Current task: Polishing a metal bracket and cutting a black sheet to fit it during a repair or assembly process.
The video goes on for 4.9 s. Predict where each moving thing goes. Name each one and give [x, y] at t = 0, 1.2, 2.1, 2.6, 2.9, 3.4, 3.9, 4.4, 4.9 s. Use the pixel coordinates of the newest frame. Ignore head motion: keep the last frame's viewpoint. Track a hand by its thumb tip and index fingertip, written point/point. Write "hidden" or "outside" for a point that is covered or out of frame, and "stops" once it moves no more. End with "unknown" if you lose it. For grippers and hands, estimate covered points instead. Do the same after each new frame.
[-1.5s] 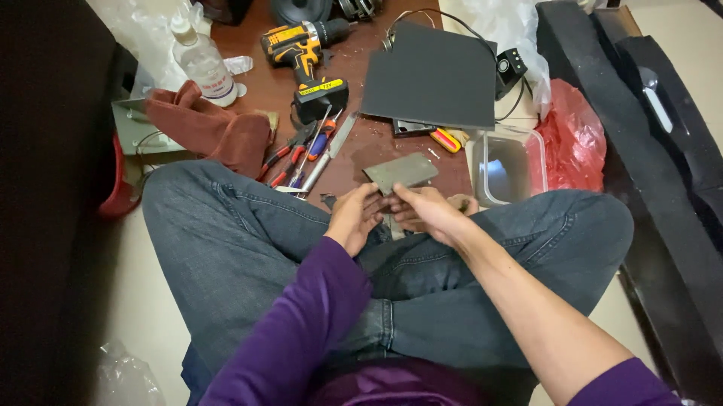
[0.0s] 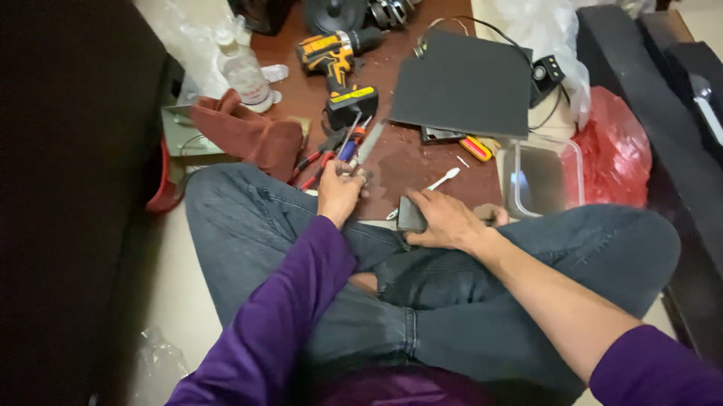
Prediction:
flat gray metal bracket: [411, 213] [414, 202] [410, 206] [408, 210] [413, 208] [412, 205] [419, 203] [422, 202] [415, 207]
small dark sandpaper scrap: [346, 171] [389, 197] [394, 206] [392, 207] [398, 205] [397, 203] [408, 199] [393, 184] [396, 191]
left hand: [361, 182]/[353, 172] [387, 191]/[386, 189] [396, 192]/[392, 194] [395, 189]/[394, 200] [399, 187]/[398, 198] [402, 184]/[397, 195] [406, 183]/[405, 191] [384, 177]/[387, 186] [405, 186]/[403, 189]
right hand: [411, 238]/[408, 193] [404, 223]/[416, 177] [407, 228]/[406, 184] [401, 229]/[406, 193] [403, 224]/[407, 191] [402, 223]/[409, 194] [408, 215]/[415, 187] [407, 220]/[421, 173] [405, 229]/[409, 182]

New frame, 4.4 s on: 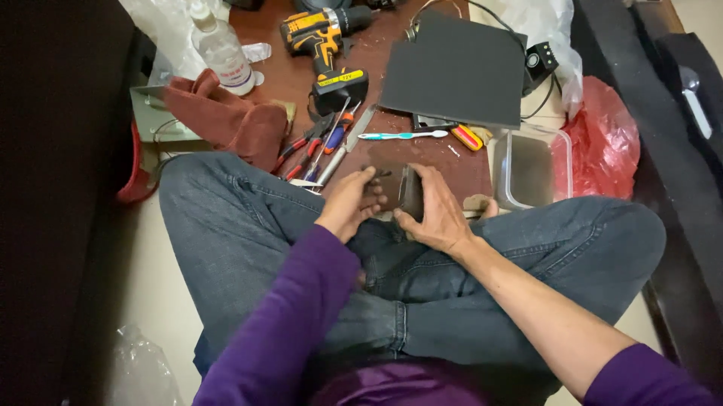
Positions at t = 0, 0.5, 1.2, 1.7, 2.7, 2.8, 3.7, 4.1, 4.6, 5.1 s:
flat gray metal bracket: [411, 194] [404, 199] [407, 195] [424, 176] [407, 191] [408, 191] [417, 184] [421, 179] stops
small dark sandpaper scrap: [381, 175] [384, 182] [391, 187] [364, 163] [391, 178] [387, 176] [396, 165] [401, 163] [398, 157] [401, 154]
left hand: [373, 168]/[376, 177] [394, 178]/[392, 180] [398, 167]/[394, 177] [364, 149]/[361, 156] [399, 170]/[394, 176] [402, 172]/[395, 169] [412, 162]/[410, 153] [416, 162]/[411, 150] [412, 154]/[412, 152] [415, 151]/[416, 152]
right hand: [396, 214]/[410, 164] [394, 222]/[398, 173] [394, 215]/[405, 178] [402, 200]/[436, 160] [410, 204]/[405, 172] [409, 203]/[406, 174] [411, 193]/[410, 186] [413, 188]/[413, 187] [415, 187]/[411, 182] [415, 186]/[415, 188]

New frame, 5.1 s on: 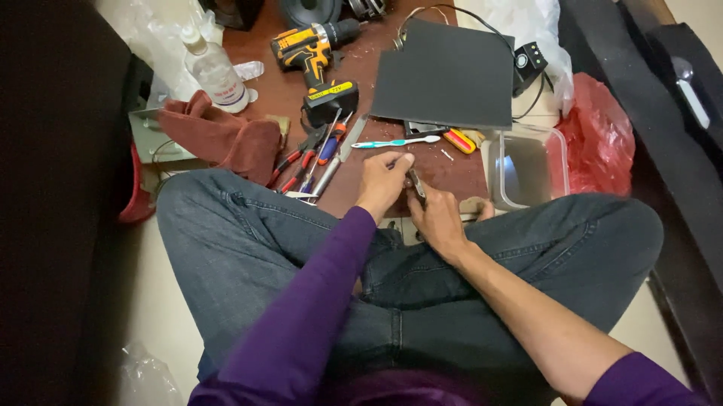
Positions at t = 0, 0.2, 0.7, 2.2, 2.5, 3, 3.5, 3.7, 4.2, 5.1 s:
small dark sandpaper scrap: [395, 162] [395, 165] [398, 161] [394, 167] [401, 164] [401, 163] [400, 172] [401, 168] [385, 186] [395, 187]
left hand: [409, 158]/[410, 160] [414, 163]/[411, 157] [411, 158]/[413, 159] [408, 162]/[408, 157] [410, 159]/[410, 158] [418, 165]/[412, 159] [406, 161]/[405, 160] [414, 165]/[409, 159] [381, 176]/[381, 175] [407, 183]/[405, 187]

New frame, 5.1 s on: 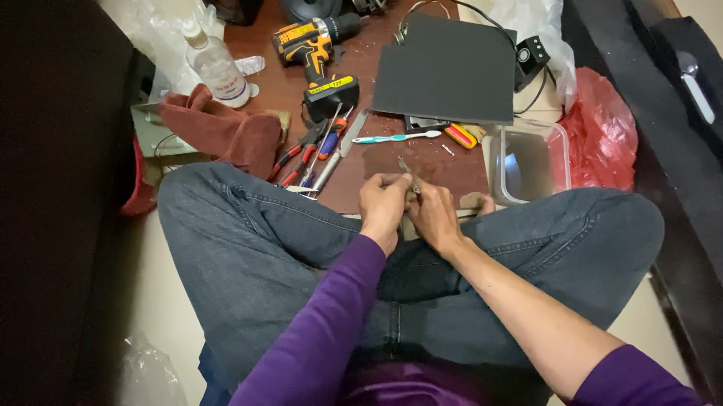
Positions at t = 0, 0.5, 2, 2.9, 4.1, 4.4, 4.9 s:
left hand: [405, 177]/[403, 181] [406, 180]/[400, 177] [410, 184]/[406, 178] [412, 191]/[405, 186] [412, 174]/[401, 174] [409, 166]/[405, 166] [420, 175]/[415, 176]
right hand: [411, 197]/[408, 195] [418, 201]/[417, 171] [417, 170]/[424, 176] [416, 171]/[412, 178] [422, 190]/[417, 200] [429, 188]/[420, 196] [432, 185]/[427, 201]

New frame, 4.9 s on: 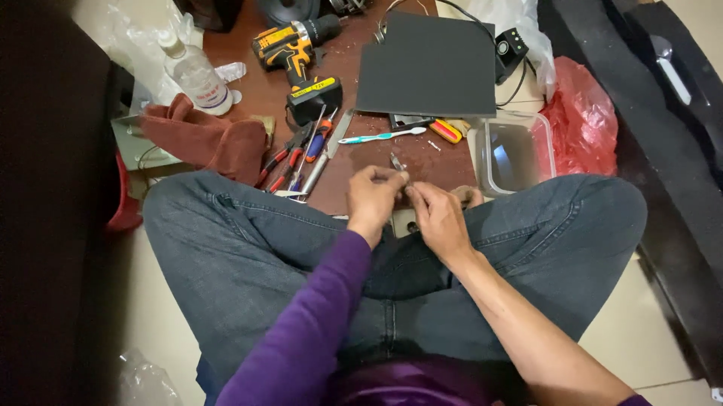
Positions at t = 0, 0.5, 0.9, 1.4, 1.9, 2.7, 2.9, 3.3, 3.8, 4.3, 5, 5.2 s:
small dark sandpaper scrap: [387, 179] [388, 183] [383, 173] [382, 169] [378, 169] [384, 175] [388, 180] [382, 169] [378, 167] [391, 182] [381, 167] [379, 166]
left hand: [402, 178]/[398, 178] [401, 181]/[398, 183] [395, 169]/[392, 171] [391, 165]/[389, 167] [396, 166]/[391, 169] [401, 173]/[396, 175] [403, 177]/[399, 179] [394, 165]/[392, 168] [393, 164]/[390, 167] [407, 177]/[403, 180] [395, 161]/[391, 164] [395, 161]/[390, 164]

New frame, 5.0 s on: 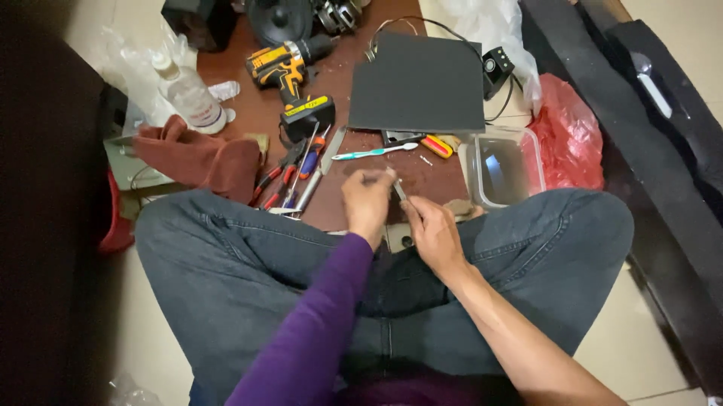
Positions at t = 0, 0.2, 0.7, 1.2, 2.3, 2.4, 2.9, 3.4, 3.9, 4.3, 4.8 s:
flat gray metal bracket: [399, 191] [399, 189] [398, 185] [398, 181] [403, 192] [400, 194] [382, 215] [388, 199] [393, 208] stops
small dark sandpaper scrap: [375, 179] [373, 178] [377, 185] [384, 192] [324, 194] [316, 202] [336, 197] [344, 196] [370, 201] [363, 200] [368, 194]
left hand: [389, 173]/[385, 176] [390, 173]/[384, 176] [397, 179]/[388, 183] [399, 184]/[396, 188] [342, 185]/[336, 189] [332, 196]/[325, 197] [342, 198]/[342, 189] [343, 192]/[349, 184] [372, 197]/[376, 193] [361, 203]/[369, 198] [363, 196]/[371, 191]
right hand: [407, 200]/[411, 223] [406, 199]/[410, 221] [407, 197]/[411, 221] [407, 196]/[410, 221] [426, 193]/[424, 168] [434, 189]/[427, 172] [402, 209]/[408, 194] [403, 210]/[415, 201] [396, 213]/[410, 204] stops

